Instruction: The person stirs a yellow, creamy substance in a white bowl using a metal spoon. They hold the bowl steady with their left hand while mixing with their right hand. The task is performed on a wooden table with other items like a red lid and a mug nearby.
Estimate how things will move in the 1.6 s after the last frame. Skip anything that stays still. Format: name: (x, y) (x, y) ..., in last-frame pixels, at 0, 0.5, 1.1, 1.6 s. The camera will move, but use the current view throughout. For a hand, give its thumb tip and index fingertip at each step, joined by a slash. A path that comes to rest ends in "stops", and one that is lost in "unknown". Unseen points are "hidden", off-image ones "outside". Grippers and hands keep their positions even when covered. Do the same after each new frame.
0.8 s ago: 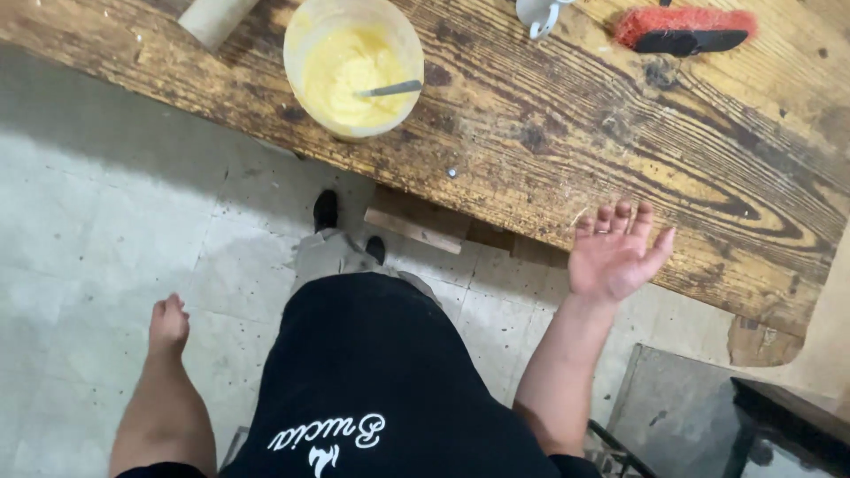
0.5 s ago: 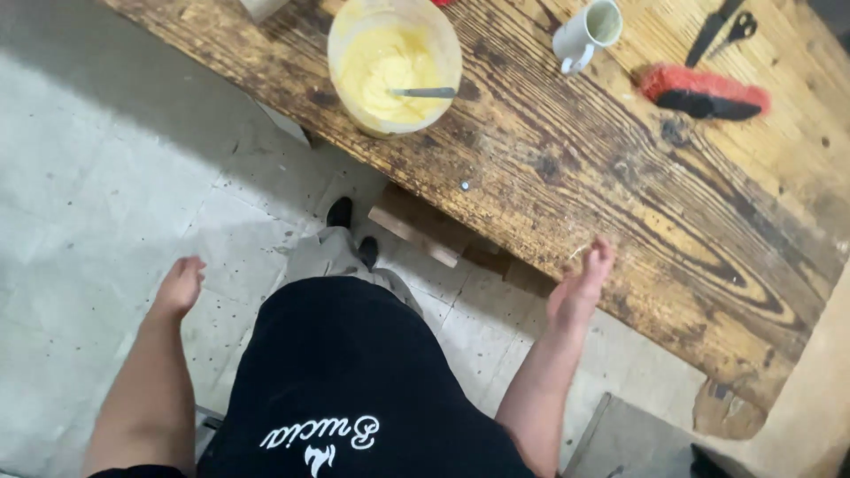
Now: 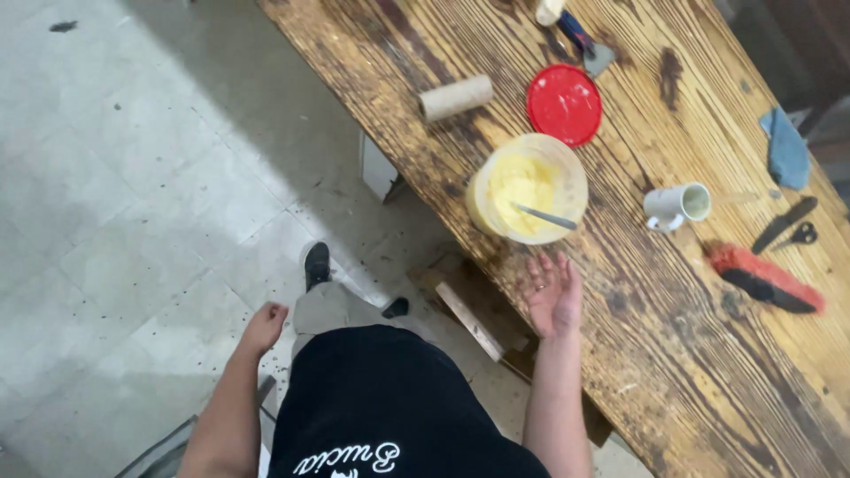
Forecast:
translucent tub of yellow cream with spoon: (529, 190) (522, 179) (506, 138) (492, 16)
left hand: (287, 306)/(282, 311) (169, 225)/(181, 233) outside outside
right hand: (570, 261)/(557, 255) (534, 226)/(537, 227) (512, 190)/(523, 184) (482, 77)/(510, 73)

